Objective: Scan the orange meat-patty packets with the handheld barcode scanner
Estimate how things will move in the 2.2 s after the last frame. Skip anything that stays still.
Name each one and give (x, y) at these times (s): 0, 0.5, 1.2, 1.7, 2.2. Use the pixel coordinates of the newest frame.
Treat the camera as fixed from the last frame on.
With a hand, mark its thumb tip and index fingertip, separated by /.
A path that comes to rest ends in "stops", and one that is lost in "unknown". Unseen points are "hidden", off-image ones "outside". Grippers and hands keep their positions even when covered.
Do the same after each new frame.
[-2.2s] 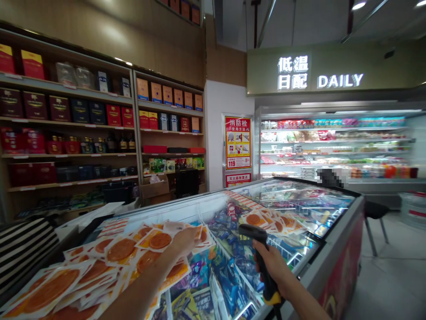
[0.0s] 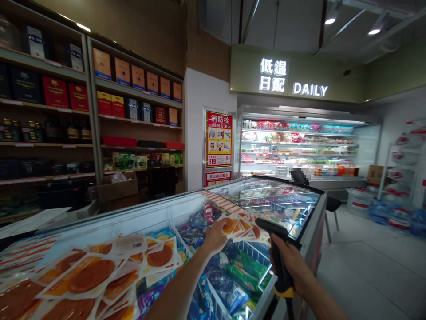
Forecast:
black and yellow barcode scanner: (280, 254) (239, 277) (230, 281) (232, 272) (263, 250)
orange meat-patty packet: (130, 244) (130, 244) (182, 224) (200, 219) (203, 213)
left hand: (222, 237)/(227, 224) (161, 283)/(168, 253) (173, 220)/(176, 222) (192, 218)/(197, 214) (198, 215)/(202, 210)
right hand: (271, 235)/(270, 246) (232, 252)/(232, 274) (224, 258)/(222, 282) (224, 250)/(223, 270) (255, 231)/(256, 248)

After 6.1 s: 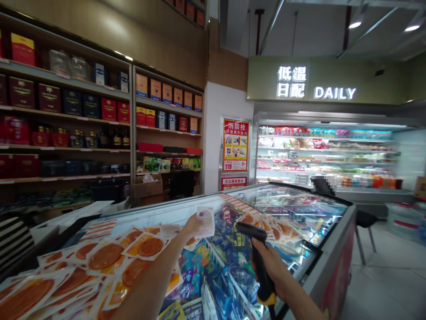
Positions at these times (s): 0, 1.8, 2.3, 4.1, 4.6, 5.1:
black and yellow barcode scanner: (260, 256) (295, 248) (273, 257) (298, 247) (282, 254) (269, 260)
orange meat-patty packet: hidden (185, 237) (187, 241) (239, 222) stops
right hand: (253, 238)/(251, 252) (287, 231)/(287, 242) (266, 239)/(266, 252) (290, 231)/(289, 243) (274, 238)/(274, 249) (261, 241)/(262, 253)

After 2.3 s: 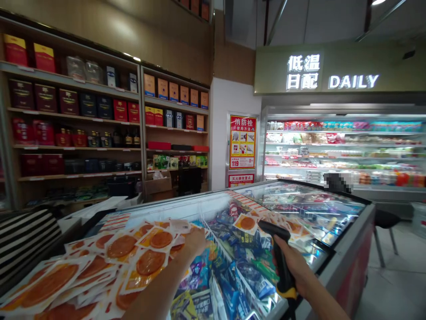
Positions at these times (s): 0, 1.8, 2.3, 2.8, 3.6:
black and yellow barcode scanner: (281, 254) (308, 245) (290, 252) (277, 257) (278, 256)
orange meat-patty packet: (195, 235) (246, 218) stops
orange meat-patty packet: hidden hidden (185, 224) (188, 226) (213, 215)
left hand: (208, 240)/(203, 233) (251, 223)/(254, 218) (221, 225)/(222, 214) (194, 229)/(190, 226) (205, 209)/(203, 209)
right hand: (274, 236)/(274, 248) (299, 228)/(298, 241) (283, 235)/(282, 246) (269, 237)/(269, 249) (271, 237)/(270, 253)

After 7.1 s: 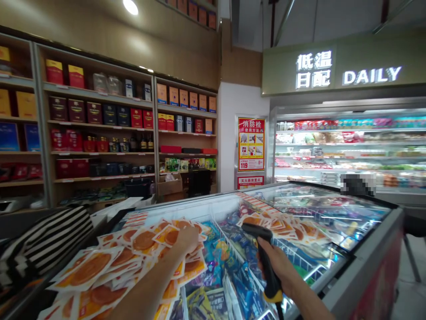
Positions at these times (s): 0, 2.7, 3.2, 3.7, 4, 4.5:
black and yellow barcode scanner: (265, 256) (263, 259) (262, 255) (269, 249) (271, 249) (274, 243)
orange meat-patty packet: hidden hidden (198, 215) (226, 217) (230, 216) (234, 218)
right hand: (260, 238)/(260, 255) (254, 242)/(255, 261) (256, 237)/(255, 256) (263, 232)/(261, 244) (266, 231)/(262, 241) (270, 227)/(267, 239)

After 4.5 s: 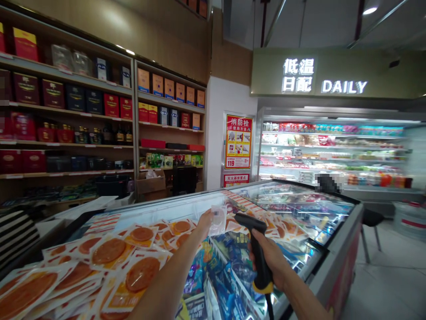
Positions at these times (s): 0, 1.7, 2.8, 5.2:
black and yellow barcode scanner: (258, 247) (265, 272) (262, 258) (223, 238)
orange meat-patty packet: (217, 220) (231, 225) (231, 225) hidden
right hand: (254, 230)/(251, 243) (258, 250)/(256, 262) (256, 240)/(254, 251) (219, 223)/(217, 236)

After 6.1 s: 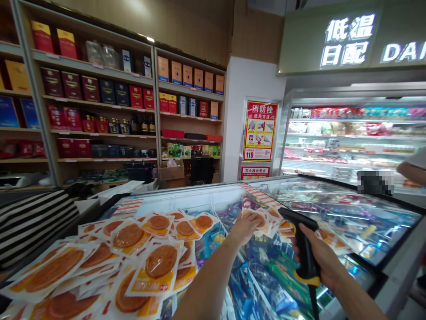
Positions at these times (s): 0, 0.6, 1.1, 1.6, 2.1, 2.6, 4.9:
black and yellow barcode scanner: (304, 242) (266, 259) (251, 260) (275, 250) (318, 250) (331, 254) (293, 253)
orange meat-patty packet: (204, 222) (207, 224) (211, 218) (219, 214) (257, 218) (260, 209) (261, 213)
orange meat-patty packet: hidden hidden hidden (185, 228) (185, 228) (185, 228) (224, 213)
left hand: (258, 229)/(265, 223) (211, 225)/(209, 222) (211, 218)/(214, 215) (217, 215)/(222, 209) (262, 230)/(262, 217) (261, 224)/(263, 208) (219, 206)/(219, 204)
right hand: (296, 227)/(296, 237) (259, 239)/(258, 253) (247, 236)/(242, 253) (269, 230)/(266, 245) (308, 233)/(305, 245) (321, 234)/(316, 246) (283, 231)/(284, 247)

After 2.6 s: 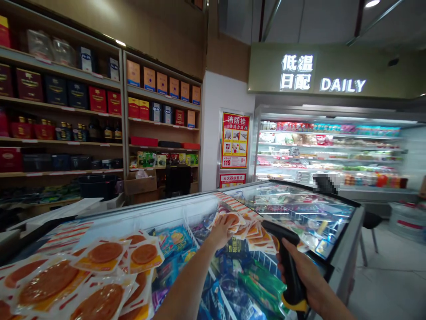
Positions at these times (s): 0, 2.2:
black and yellow barcode scanner: (288, 260) (254, 266)
orange meat-patty packet: (144, 254) (192, 229)
left hand: (232, 235)/(234, 218) (186, 222)/(187, 220)
right hand: (279, 240)/(277, 252) (245, 243)/(247, 261)

